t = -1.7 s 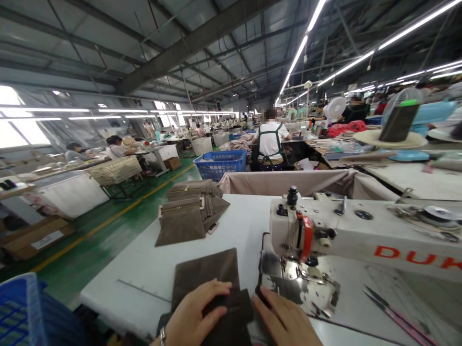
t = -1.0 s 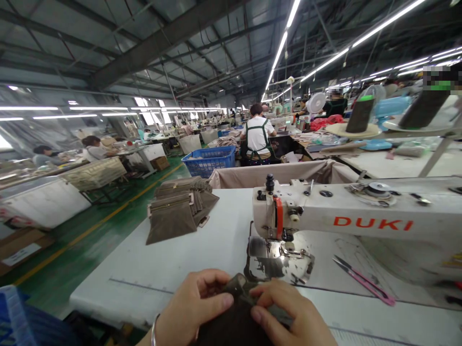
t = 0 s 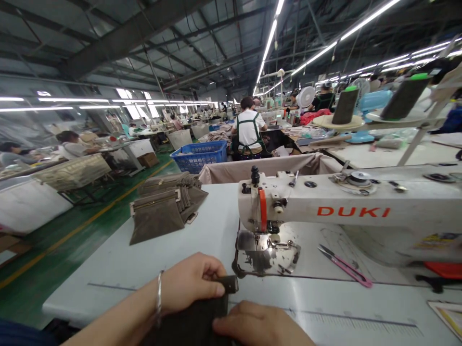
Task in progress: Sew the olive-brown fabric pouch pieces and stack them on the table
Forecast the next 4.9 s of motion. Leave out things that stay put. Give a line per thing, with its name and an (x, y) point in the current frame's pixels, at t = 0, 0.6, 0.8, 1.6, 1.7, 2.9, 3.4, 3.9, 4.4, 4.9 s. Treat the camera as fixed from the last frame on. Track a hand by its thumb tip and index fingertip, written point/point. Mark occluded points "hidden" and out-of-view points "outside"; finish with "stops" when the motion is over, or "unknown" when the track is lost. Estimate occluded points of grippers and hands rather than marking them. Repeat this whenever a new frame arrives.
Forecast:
olive-brown fabric pouch: (199, 317) (224, 254) (225, 253) (223, 254) (224, 254) (228, 250) (228, 249) (228, 245) (231, 237) (229, 235)
left hand: (227, 288)/(225, 288) (252, 242)/(256, 242) (253, 251)/(263, 249) (250, 253)/(266, 251) (251, 252)/(266, 250) (248, 269)/(261, 263) (252, 265)/(266, 261) (255, 264)/(266, 259) (256, 260)/(262, 257) (254, 257)/(260, 258)
right hand: (231, 339)/(217, 323) (263, 274)/(256, 271) (265, 275)/(256, 273) (263, 279)/(258, 277) (264, 278)/(258, 275) (280, 254)/(279, 254) (273, 286)/(264, 287) (270, 279)/(259, 277) (271, 273)/(264, 275) (273, 270)/(259, 259)

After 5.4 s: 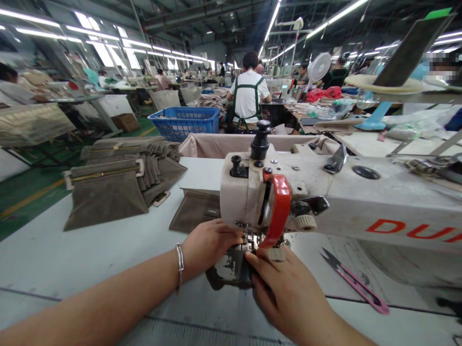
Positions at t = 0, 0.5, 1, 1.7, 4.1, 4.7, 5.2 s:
olive-brown fabric pouch: (206, 213) (206, 211) (212, 302) (209, 291) (218, 254) (217, 222) (214, 209)
left hand: (238, 240)/(245, 243) (239, 235)/(243, 237) (235, 258)/(248, 259) (196, 269)/(202, 283) (235, 303)/(250, 312) (235, 254)/(246, 256) (238, 236)/(243, 239)
right hand: (259, 276)/(246, 258) (258, 274)/(246, 259) (261, 279)/(243, 256) (249, 279)/(252, 270) (257, 315)/(244, 304) (257, 278)/(245, 260) (256, 267)/(246, 250)

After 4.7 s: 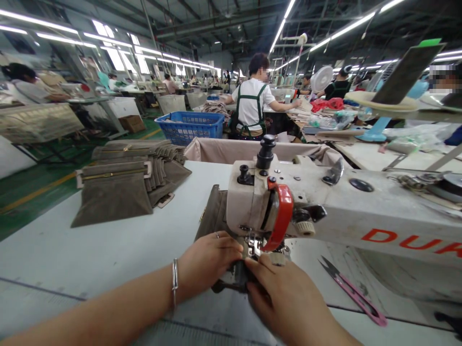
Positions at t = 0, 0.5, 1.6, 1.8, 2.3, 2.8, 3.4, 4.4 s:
olive-brown fabric pouch: (219, 226) (217, 213) (197, 258) (198, 268) (199, 277) (202, 256) (204, 234) (208, 227)
left hand: (235, 258)/(246, 261) (239, 241)/(244, 244) (232, 278)/(236, 271) (233, 299)/(241, 287) (241, 325)/(246, 303) (239, 295)/(250, 282) (240, 263)/(248, 255) (240, 256)/(244, 257)
right hand: (257, 283)/(245, 265) (256, 272)/(246, 255) (258, 273)/(245, 271) (257, 280)/(243, 276) (264, 286)/(242, 277) (265, 280)/(243, 265) (266, 277)/(247, 255) (261, 263)/(259, 264)

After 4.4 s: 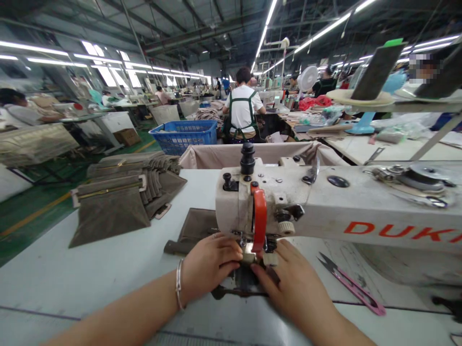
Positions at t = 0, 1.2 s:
right hand: (260, 265)/(258, 266) (258, 258)/(250, 257)

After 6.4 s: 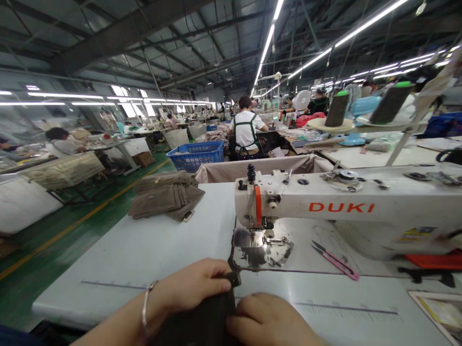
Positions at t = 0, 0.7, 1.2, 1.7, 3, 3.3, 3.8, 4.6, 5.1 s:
olive-brown fabric pouch: (202, 315) (222, 250) (219, 248) (219, 248) (221, 247) (221, 244) (222, 246) (224, 236) (224, 236)
left hand: (231, 284)/(230, 290) (247, 244)/(254, 243) (244, 248)/(256, 246) (245, 249)/(256, 245) (243, 270)/(253, 261) (243, 260)/(255, 255) (250, 265)/(261, 257) (250, 257)/(256, 258) (254, 258)/(257, 260)
right hand: (234, 324)/(233, 320) (258, 266)/(251, 256) (256, 267)/(249, 258) (257, 268)/(249, 257) (278, 252)/(278, 249) (270, 271)/(260, 267) (264, 278)/(255, 280) (271, 267)/(261, 264) (274, 262)/(267, 263)

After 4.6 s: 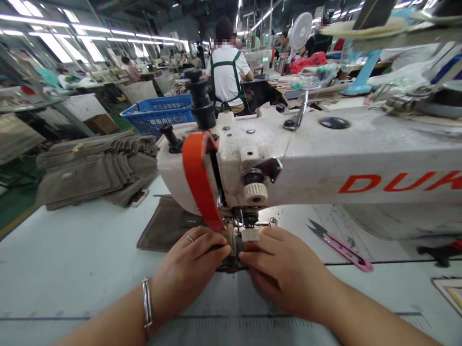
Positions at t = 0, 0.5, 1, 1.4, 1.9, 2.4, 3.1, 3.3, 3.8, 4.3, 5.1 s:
olive-brown fabric pouch: (182, 229) (182, 228) (181, 225) (181, 224) (179, 224) (179, 224) (179, 226) (181, 226) (182, 227) (181, 226) (184, 203)
pink thread snips: (340, 246) (340, 246) (335, 240) hidden hidden hidden (305, 219) stops
left hand: (223, 255)/(232, 252) (228, 255)/(233, 256) (219, 249)/(235, 241) (224, 241)/(231, 243) (224, 243)/(232, 245) (224, 243)/(233, 245) (221, 251)/(226, 253) (225, 253)/(233, 256) (225, 257)/(235, 258) (226, 256)/(238, 261) (224, 225)/(226, 231)
right hand: (252, 265)/(238, 262) (258, 258)/(247, 258) (326, 244)/(316, 233) (249, 247)/(240, 249) (250, 247)/(237, 246) (250, 247)/(239, 247) (267, 241)/(260, 236) (247, 264)/(233, 261) (248, 268)/(237, 265) (252, 267)/(231, 260) (246, 250)/(232, 237)

